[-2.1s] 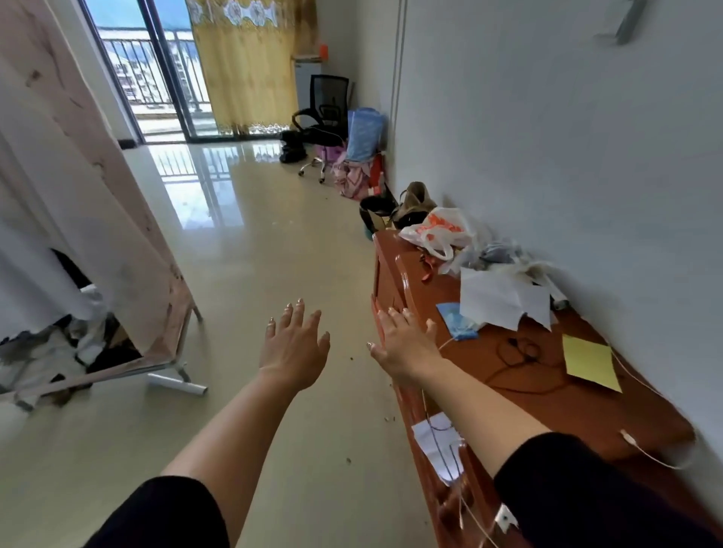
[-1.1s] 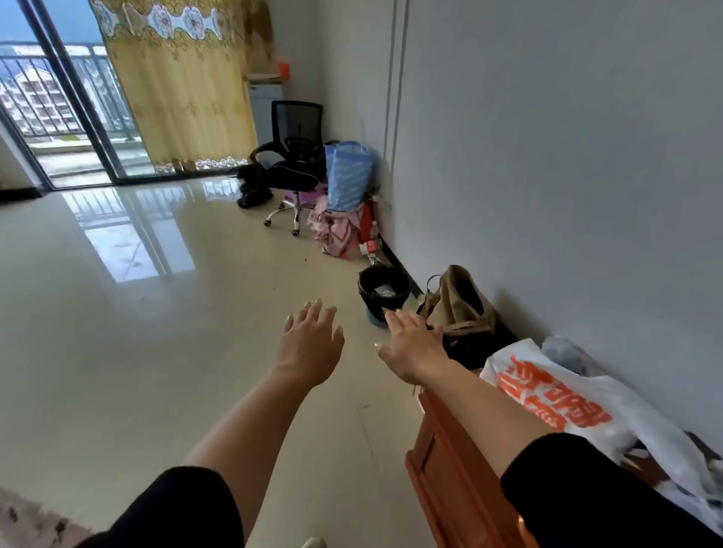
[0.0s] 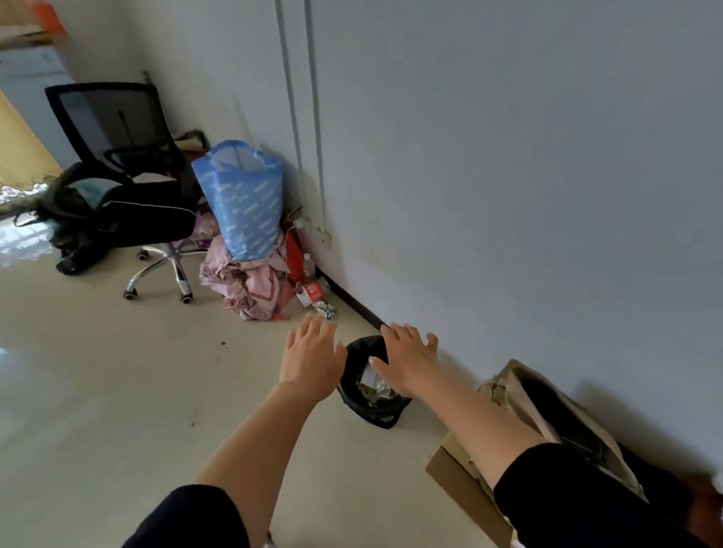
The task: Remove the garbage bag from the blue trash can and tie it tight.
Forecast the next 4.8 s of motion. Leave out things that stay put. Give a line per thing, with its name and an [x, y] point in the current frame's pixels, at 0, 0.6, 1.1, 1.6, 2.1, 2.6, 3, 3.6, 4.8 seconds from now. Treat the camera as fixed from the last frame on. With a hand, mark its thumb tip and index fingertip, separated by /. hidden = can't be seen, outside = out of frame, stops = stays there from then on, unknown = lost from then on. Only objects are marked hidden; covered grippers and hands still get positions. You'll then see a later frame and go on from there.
left hand: [340, 337]/[333, 317] [321, 312]/[325, 304] [342, 361]/[342, 347] [350, 351]/[346, 345] [346, 350]/[344, 339] [356, 357]/[362, 346] [363, 382]/[372, 364] [365, 399]/[355, 401] [355, 344]/[348, 340]
right hand: [372, 353]/[384, 323] [355, 335]/[373, 327] [387, 383]/[403, 377] [411, 374]/[418, 380] [418, 381]/[424, 372] [388, 375]/[390, 373] [379, 372]/[390, 381] [387, 389]/[389, 395] [394, 342]/[403, 333]

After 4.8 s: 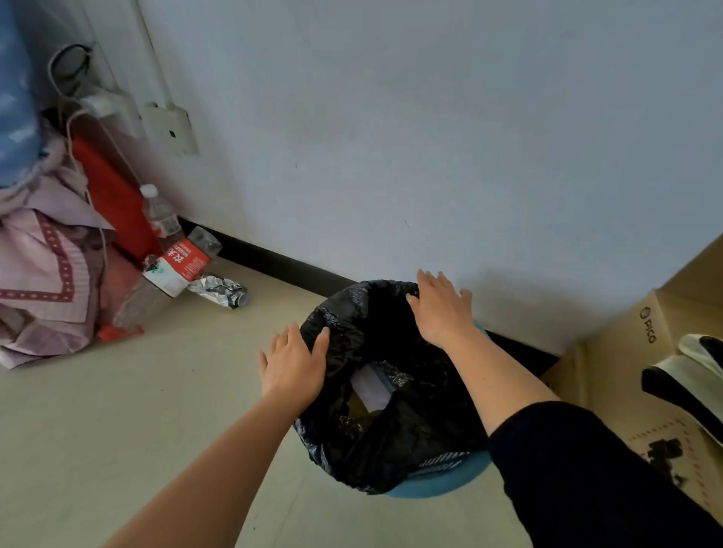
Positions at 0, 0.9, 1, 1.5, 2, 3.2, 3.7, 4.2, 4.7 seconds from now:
black garbage bag: [386, 386] [380, 390] [387, 395] [384, 401] [383, 384] [125, 456] [134, 456] [112, 433] [115, 429]
left hand: [322, 328]/[296, 326] [352, 380]/[356, 371] [368, 385]/[368, 374] [376, 432]/[354, 406] [340, 369]/[344, 366] [74, 434]/[82, 455] [23, 506]/[22, 517] [43, 464]/[46, 462] [27, 459]/[18, 470]
right hand: [413, 295]/[421, 270] [397, 330]/[404, 343] [395, 352]/[407, 350] [451, 386]/[442, 350] [440, 331]/[436, 338] [168, 384]/[173, 381] [186, 401]/[251, 389] [205, 360]/[200, 368] [180, 421]/[199, 410]

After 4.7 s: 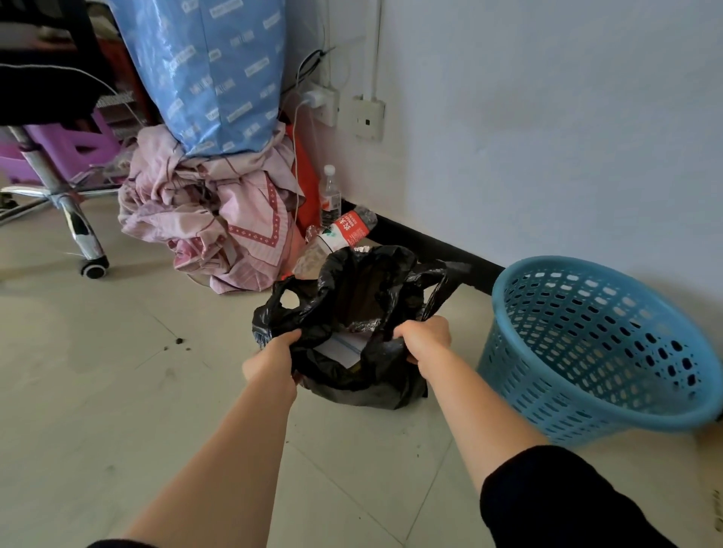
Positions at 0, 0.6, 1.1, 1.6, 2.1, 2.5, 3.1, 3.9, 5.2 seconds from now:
black garbage bag: [354, 330] [361, 323] [365, 325] [368, 333] [385, 324] [395, 330] [392, 348] [390, 362] [377, 366]
left hand: [304, 334]/[293, 342] [289, 298]/[271, 298] [273, 290]/[258, 289] [292, 249]/[273, 249] [309, 185]/[309, 198] [337, 150]/[341, 152] [456, 269]/[408, 197] [417, 239]/[422, 255] [379, 285]/[387, 262]
right hand: [397, 336]/[409, 332] [446, 288]/[452, 293] [472, 280]/[469, 274] [464, 277]/[465, 284] [478, 214]/[470, 218] [484, 160]/[440, 206] [445, 209]/[449, 195] [431, 228]/[442, 237] [393, 294]/[411, 292]

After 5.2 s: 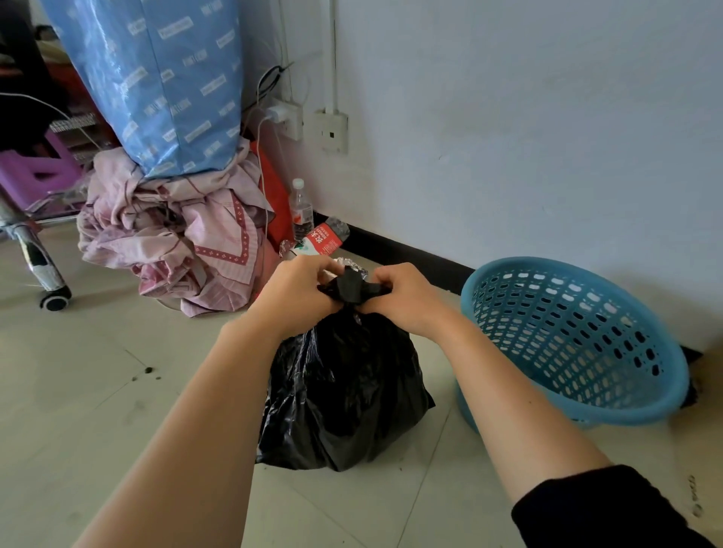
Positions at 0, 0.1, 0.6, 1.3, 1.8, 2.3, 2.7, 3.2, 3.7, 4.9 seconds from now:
black garbage bag: [345, 384] [344, 383] [344, 385] [349, 384] [349, 378] [334, 382] [334, 384] [341, 378] [333, 384] [338, 406]
left hand: [342, 301]/[349, 276] [341, 302]/[343, 286] [328, 289]/[329, 273] [339, 284]/[348, 272] [288, 272]/[305, 288] [204, 334]/[230, 337] [298, 320]/[300, 330] [267, 317]/[265, 334] [269, 334]/[271, 354] [351, 367]/[336, 347]
right hand: [357, 308]/[375, 305] [358, 304]/[377, 300] [344, 315]/[350, 318] [361, 253]/[353, 263] [408, 275]/[395, 281] [443, 300]/[433, 299] [355, 313]/[354, 321] [387, 303]/[379, 314] [407, 317]/[401, 331] [334, 297]/[343, 302]

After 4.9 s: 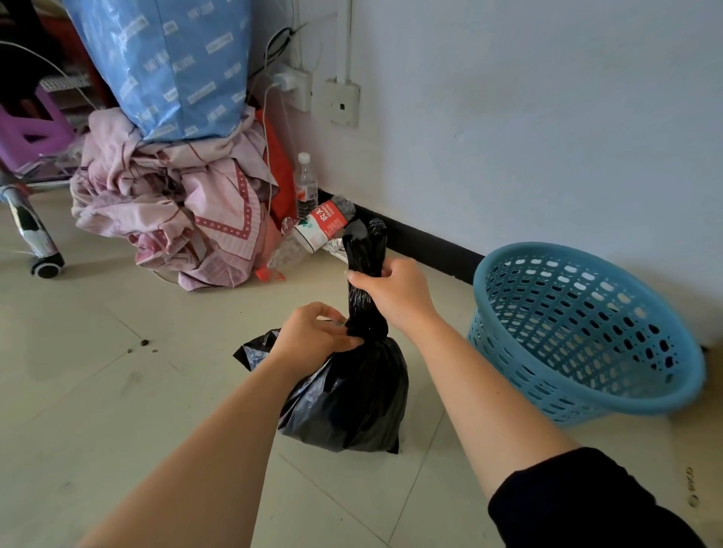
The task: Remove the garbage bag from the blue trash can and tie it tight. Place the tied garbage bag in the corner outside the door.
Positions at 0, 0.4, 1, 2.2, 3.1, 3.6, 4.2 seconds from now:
black garbage bag: [345, 384] [360, 386] [356, 386] hidden hidden hidden hidden
left hand: [359, 345]/[344, 325] [379, 342]/[370, 330] [362, 344]/[361, 336] outside unknown
right hand: [346, 272]/[353, 278] [350, 246]/[352, 251] [379, 228]/[382, 234] unknown

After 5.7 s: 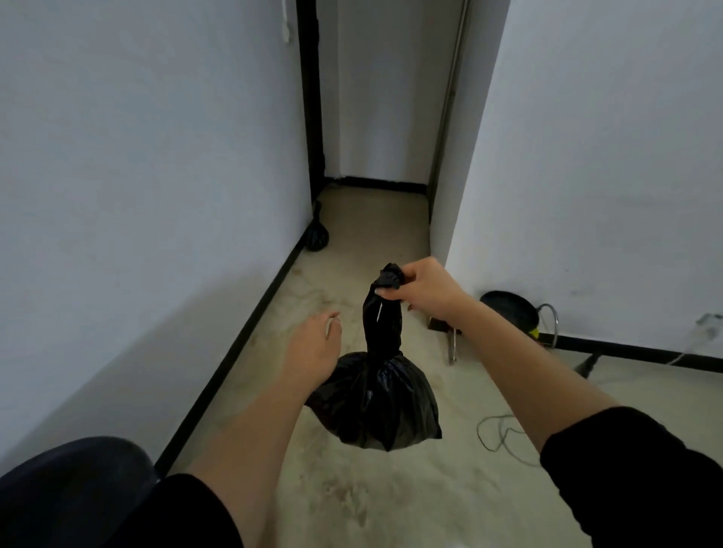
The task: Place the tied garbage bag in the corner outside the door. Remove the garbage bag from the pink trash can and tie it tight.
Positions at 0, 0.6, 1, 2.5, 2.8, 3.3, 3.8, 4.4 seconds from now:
black garbage bag: [378, 393] [352, 272] [340, 246] [317, 257] [316, 266] [316, 272] stops
left hand: [335, 317]/[338, 309] [325, 188]/[321, 186] [310, 164]/[309, 163] [293, 178]/[290, 177] [287, 191]/[288, 183] [285, 191]/[285, 185] [289, 194]/[287, 187] [289, 174]/[279, 171]
right hand: [376, 290]/[380, 291] [347, 167]/[350, 172] [333, 152]/[335, 155] [309, 189]/[311, 190] [309, 204]/[312, 203] [308, 212]/[310, 214] [305, 208]/[307, 205] [292, 180]/[288, 181]

